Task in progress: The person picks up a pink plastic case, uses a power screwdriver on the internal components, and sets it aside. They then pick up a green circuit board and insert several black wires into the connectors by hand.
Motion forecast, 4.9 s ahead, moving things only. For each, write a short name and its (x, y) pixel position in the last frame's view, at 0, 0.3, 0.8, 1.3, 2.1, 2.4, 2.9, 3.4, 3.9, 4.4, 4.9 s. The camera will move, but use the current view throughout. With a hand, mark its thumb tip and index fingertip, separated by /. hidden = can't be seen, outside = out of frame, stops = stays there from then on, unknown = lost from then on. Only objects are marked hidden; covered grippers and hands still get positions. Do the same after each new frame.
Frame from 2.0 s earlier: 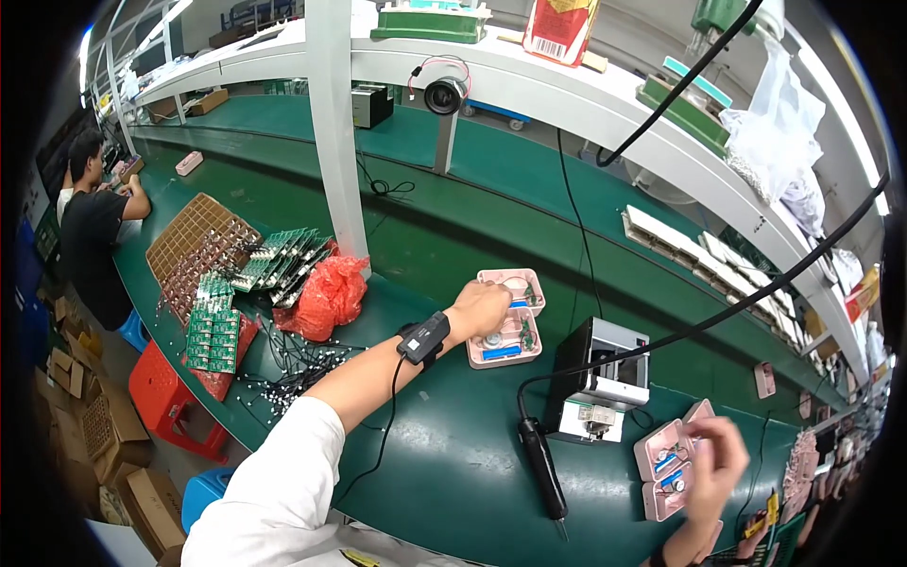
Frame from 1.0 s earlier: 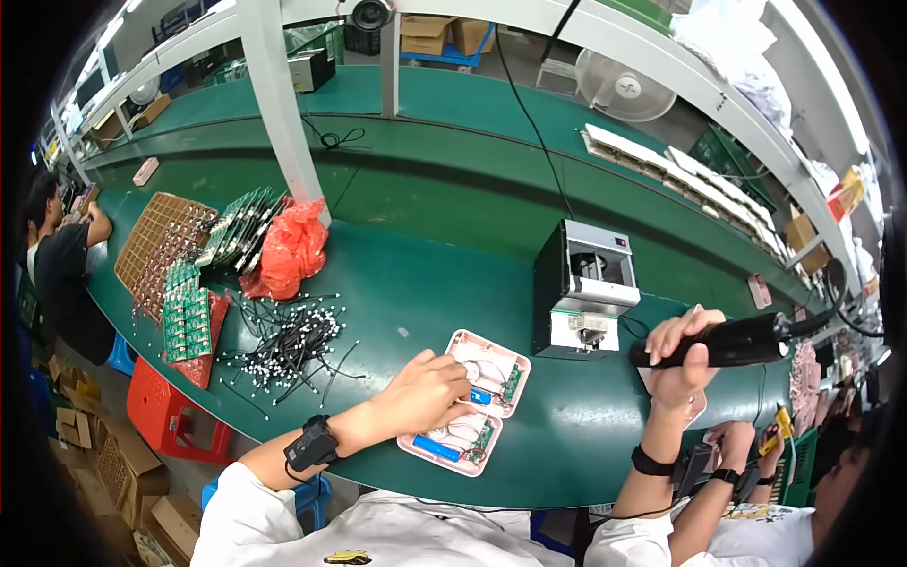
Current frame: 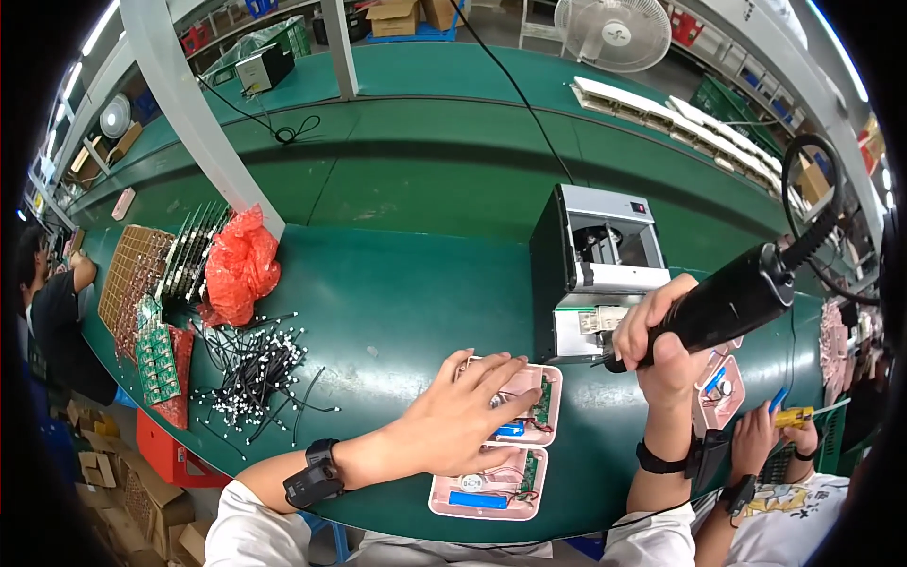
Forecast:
pink plastic case with electronics: (510, 404) (510, 404) (510, 404) (510, 404) (510, 404) (510, 404) (510, 404) (483, 384) (503, 207) stops
pink plastic case with electronics: (489, 482) (489, 482) (489, 482) (489, 482) (489, 482) (489, 482) (489, 482) (489, 482) (479, 441) (486, 470) (483, 471)
black power screwdriver: (704, 312) (735, 334) (669, 360) (639, 346) (726, 352) (641, 453) (602, 452) (723, 436) (685, 384) (584, 463) (550, 467)
left hand: (516, 453)/(534, 392) (517, 453)/(533, 393) (518, 452)/(531, 391) (516, 451)/(530, 391) (519, 451)/(533, 390) (522, 452)/(534, 392) (523, 452)/(538, 391) (466, 425)/(480, 348) (488, 406)/(486, 361) (501, 438)/(497, 427) (501, 440)/(495, 426)
right hand: (671, 341)/(660, 310) (711, 374)/(701, 318) (627, 424)/(625, 354) (562, 395)/(580, 344) (714, 364)/(690, 320) (604, 504)/(617, 431) (573, 513)/(588, 438) (742, 465)/(727, 383) (704, 388)/(677, 346) (574, 524)/(585, 446) (535, 535)/(548, 454)

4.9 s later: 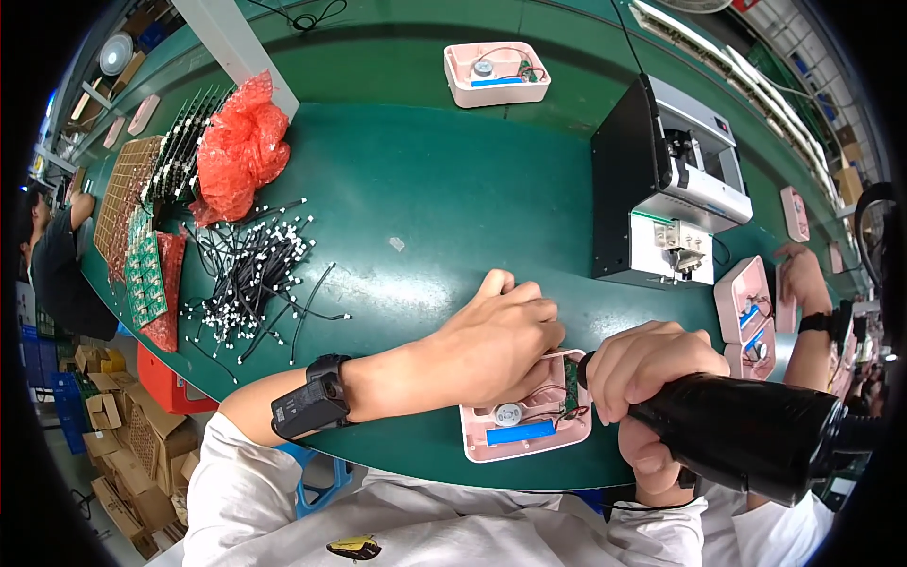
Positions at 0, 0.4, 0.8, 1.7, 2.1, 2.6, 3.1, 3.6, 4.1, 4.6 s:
pink plastic case with electronics: (527, 407) (539, 389) (548, 327) (568, 332) (532, 192) (429, 44) stops
black power screwdriver: (723, 422) (813, 406) (825, 304) (738, 410) (771, 378) (572, 296) (595, 295) stops
green circuit board panel: (145, 281) (145, 281) (145, 281) (145, 281) (145, 281) (145, 281) (152, 264) (465, 377) (496, 362) (491, 364)
left hand: (544, 368)/(537, 350) (526, 429)/(557, 325) (537, 377)/(555, 266) (542, 371)/(561, 260) (469, 274)/(472, 181) (198, 225)/(131, 212) (180, 282)/(118, 279) (447, 424)/(417, 309) (313, 321)/(298, 288) (292, 302)/(293, 298)
right hand: (611, 505)/(638, 397) (766, 476)/(792, 356) (826, 338)/(796, 270) (649, 463)/(668, 381) (751, 442)/(776, 344) (585, 330)/(597, 286) (553, 365)/(554, 338) (550, 365)/(548, 350) (532, 371)/(538, 352) (523, 373)/(529, 353)

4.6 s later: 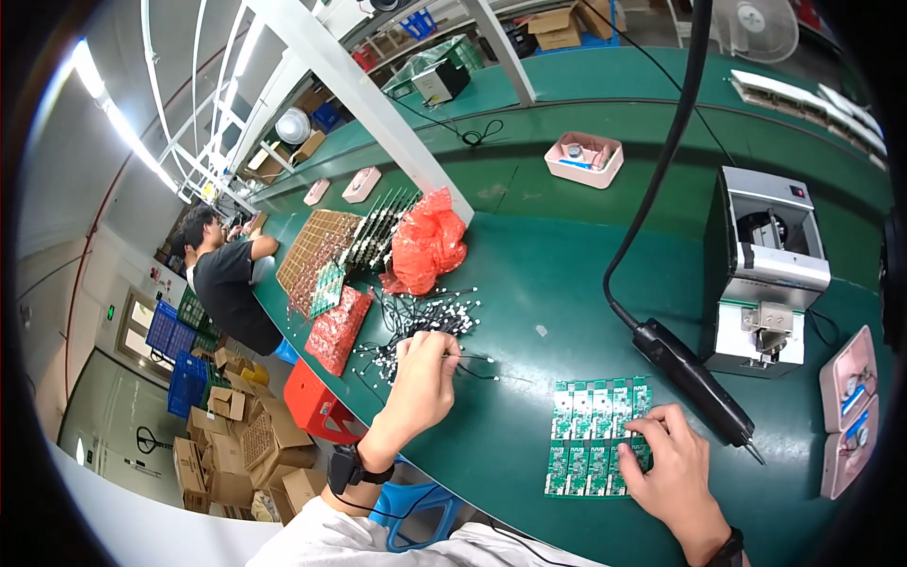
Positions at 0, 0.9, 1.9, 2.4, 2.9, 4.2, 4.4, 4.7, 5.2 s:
green circuit board panel: (599, 437) (603, 436) (590, 421) (590, 421) (590, 421) (619, 484) (629, 483) (622, 481) (613, 481)
black wire with white connectors: (468, 356) (712, 439) (655, 436) (658, 510) (652, 513) (679, 430) (682, 413) (691, 396) (687, 389)
left hand: (453, 360)/(454, 357) (590, 463)/(598, 421) (610, 485)/(606, 473) (610, 482)/(612, 470) (614, 483)/(612, 467) (591, 531)/(635, 481) (594, 534)/(638, 485) (594, 529)/(636, 480) (486, 387)/(483, 376)
right hand: (626, 450)/(634, 432) (683, 434)/(687, 428) (616, 482)/(624, 471) (621, 481)/(626, 475) (619, 479)/(627, 472) (667, 450)/(671, 440) (670, 451)/(681, 432) (672, 454)/(683, 427) (708, 434)/(730, 406)

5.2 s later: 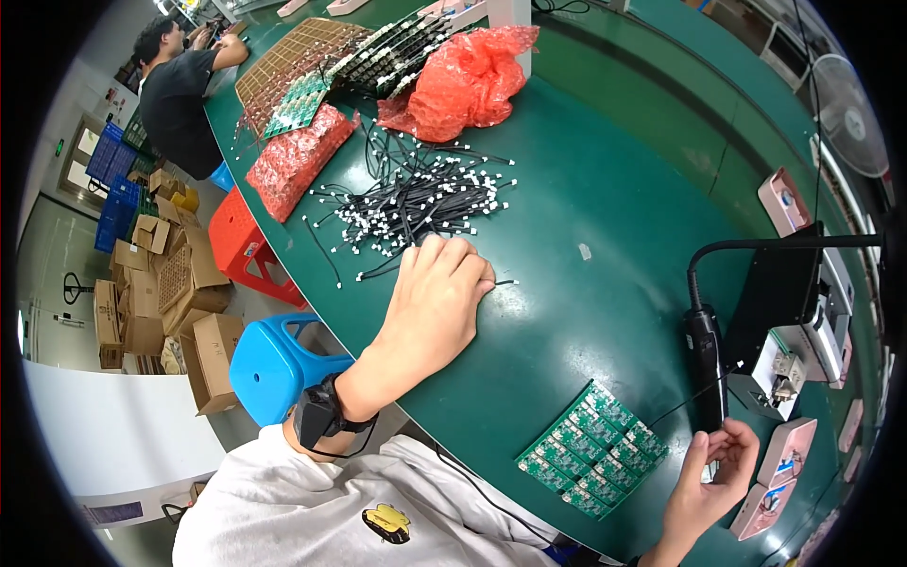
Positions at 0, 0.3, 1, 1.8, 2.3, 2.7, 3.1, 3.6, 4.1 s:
black wire with white connectors: (485, 281) (581, 376) (686, 401) (670, 399) (677, 418) (637, 431) (642, 374) (643, 339) (646, 345)
left hand: (480, 292)/(485, 278) (585, 423)/(599, 420) (610, 394)/(616, 378) (605, 419)/(632, 377) (590, 410)/(601, 377) (573, 432)/(590, 384) (571, 435)/(586, 387) (571, 429)/(584, 384) (442, 216)/(429, 193)
right hand: (694, 437)/(721, 422) (610, 455)/(625, 435) (659, 427)/(694, 384) (622, 408)/(631, 396) (626, 400)/(632, 394) (624, 408)/(627, 403) (621, 408)/(631, 404) (620, 413)/(635, 407) (612, 401)/(622, 404)

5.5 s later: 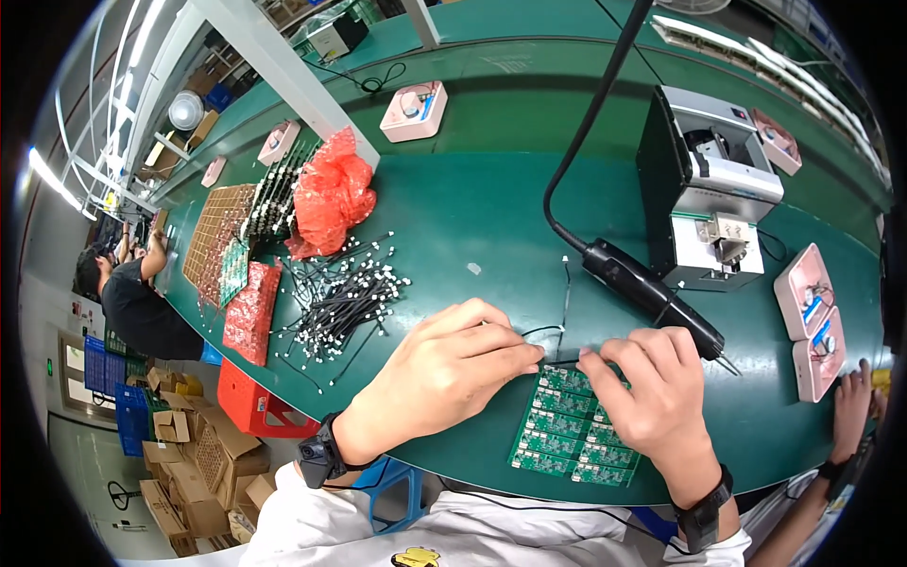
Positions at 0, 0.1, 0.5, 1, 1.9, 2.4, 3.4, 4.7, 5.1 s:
pink plastic case with electronics: (414, 111) (414, 111) (414, 111) (414, 111) (414, 111) (414, 111) (463, 180) (450, 196) (450, 196)
black wire with white connectors: (561, 361) (572, 365) (637, 450) (632, 449) (638, 354) (620, 343) (598, 342) stops
black wire with white connectors: (533, 330) (540, 322) (539, 367) hidden hidden (510, 353) (585, 343) (593, 442) (569, 450)
black wire with white connectors: hidden hidden (498, 365) (490, 354) (476, 335) stops
left hand: (518, 367)/(530, 350) (528, 363)/(536, 345) (516, 339)/(510, 327) (529, 376)/(527, 319) (544, 434)/(556, 335) (518, 231)/(461, 154) (464, 226)/(414, 169) (548, 453)/(543, 397) (551, 452)/(542, 396)
right hand: (593, 372)/(594, 356) (610, 378)/(611, 366) (646, 409)/(650, 400) (627, 414)/(632, 410) (627, 422)/(645, 413) (610, 416)/(630, 404) (557, 392)/(567, 385) (568, 422)/(561, 412) (575, 422)/(566, 411)

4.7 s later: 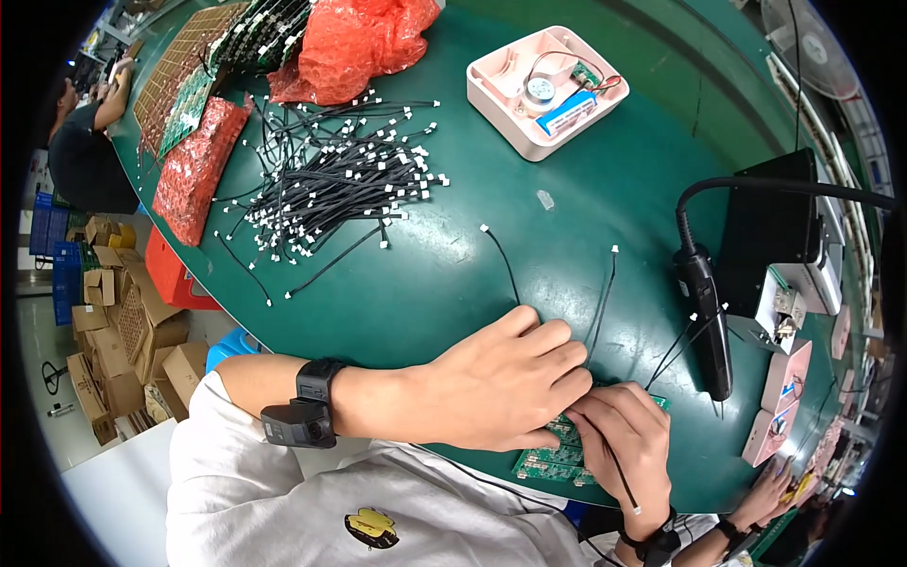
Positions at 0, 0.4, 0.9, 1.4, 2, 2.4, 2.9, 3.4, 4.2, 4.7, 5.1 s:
black wire with white connectors: (614, 456) (590, 460) (614, 325) (605, 333) stops
black wire with white connectors: (510, 276) (510, 276) (510, 276) (559, 277) (621, 385) (623, 494) (642, 464) (656, 440) (640, 363) stops
left hand: (544, 440)/(564, 382) (547, 440)/(563, 381) (547, 436)/(561, 378) (488, 249)/(489, 238) (552, 416)/(566, 419) (532, 491)/(562, 467) (535, 467)/(593, 410) (535, 470)/(599, 399) (541, 372)/(573, 307) (392, 186)/(385, 173) (346, 127)/(341, 117)
right hand: (576, 414)/(578, 405) (583, 416)/(583, 405) (581, 406)/(599, 400) (584, 405)/(596, 400) (543, 463)/(556, 432) (562, 486)/(578, 471) (607, 453)/(617, 451) (609, 448)/(619, 445) (617, 443)/(635, 436) (620, 433)/(634, 427) (640, 434)/(655, 428)

